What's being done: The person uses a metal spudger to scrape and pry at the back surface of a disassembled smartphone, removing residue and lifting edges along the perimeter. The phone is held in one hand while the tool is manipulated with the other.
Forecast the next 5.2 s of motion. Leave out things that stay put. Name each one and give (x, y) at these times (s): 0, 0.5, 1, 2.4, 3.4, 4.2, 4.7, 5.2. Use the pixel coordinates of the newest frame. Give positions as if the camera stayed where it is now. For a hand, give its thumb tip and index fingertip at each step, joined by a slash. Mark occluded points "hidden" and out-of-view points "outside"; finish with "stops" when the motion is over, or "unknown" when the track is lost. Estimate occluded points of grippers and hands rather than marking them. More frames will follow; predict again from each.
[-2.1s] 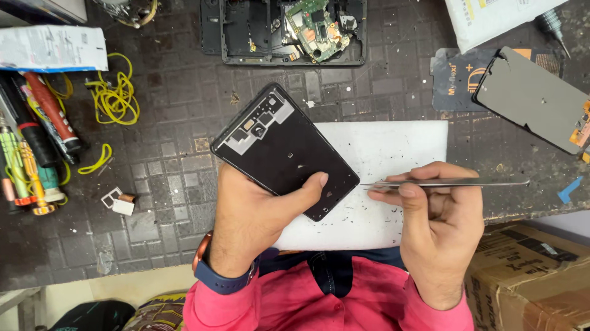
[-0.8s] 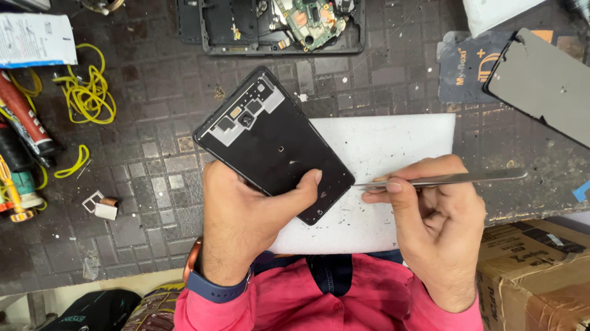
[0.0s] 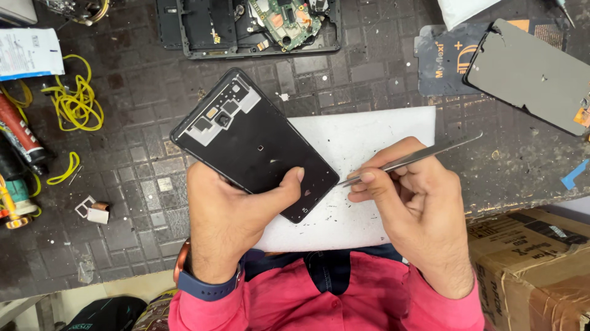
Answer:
metal tweezers (spudger tool): (411, 159) (429, 154) (435, 192) (323, 216) (388, 233) (327, 231) (346, 221) (433, 174)
right hand: (369, 170)/(372, 170) (396, 165)/(395, 166) (399, 203)/(394, 190) (348, 210)/(346, 195) (370, 207)/(396, 209) (350, 209)/(346, 197) (360, 214)/(362, 194) (415, 193)/(404, 190)

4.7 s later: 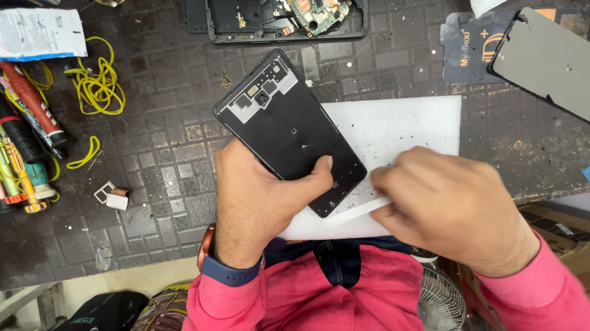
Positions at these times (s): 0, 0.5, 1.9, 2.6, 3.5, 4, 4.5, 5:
metal tweezers (spudger tool): (369, 207) (461, 160) (459, 175) (451, 170) (449, 177) (455, 181) (453, 180) (440, 179)
right hand: (382, 201)/(386, 180) (443, 178)/(430, 176) (414, 173)/(426, 167) (407, 174)/(411, 167) (401, 176)/(405, 181) (402, 174)/(413, 166) (401, 173)/(411, 167) (387, 179)/(388, 173)

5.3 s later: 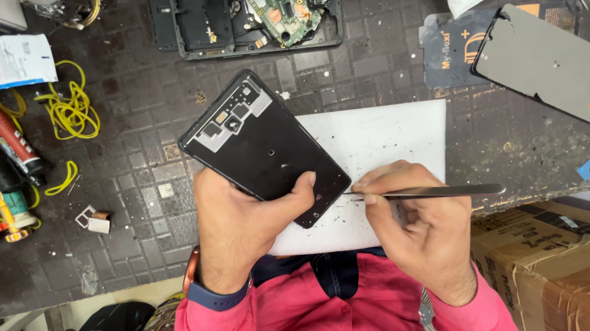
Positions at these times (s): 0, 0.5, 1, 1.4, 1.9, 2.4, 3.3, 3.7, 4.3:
metal tweezers (spudger tool): (424, 191) (425, 189) (431, 191) (427, 196) (423, 195) (423, 201) (351, 210) (331, 226) (323, 229)
left hand: (309, 178)/(295, 157) (308, 178)/(294, 159) (311, 177)/(294, 155) (310, 176)/(293, 154) (310, 178)/(295, 158) (309, 178)/(293, 157) (299, 175)/(286, 160) stops
right hand: (370, 191)/(370, 185) (369, 192)/(375, 186) (374, 184)/(381, 176) (376, 187)/(385, 180) (371, 187)/(379, 181) (364, 196)/(365, 189) (349, 207)/(350, 190) (352, 221)/(342, 201) (352, 218)/(344, 196)

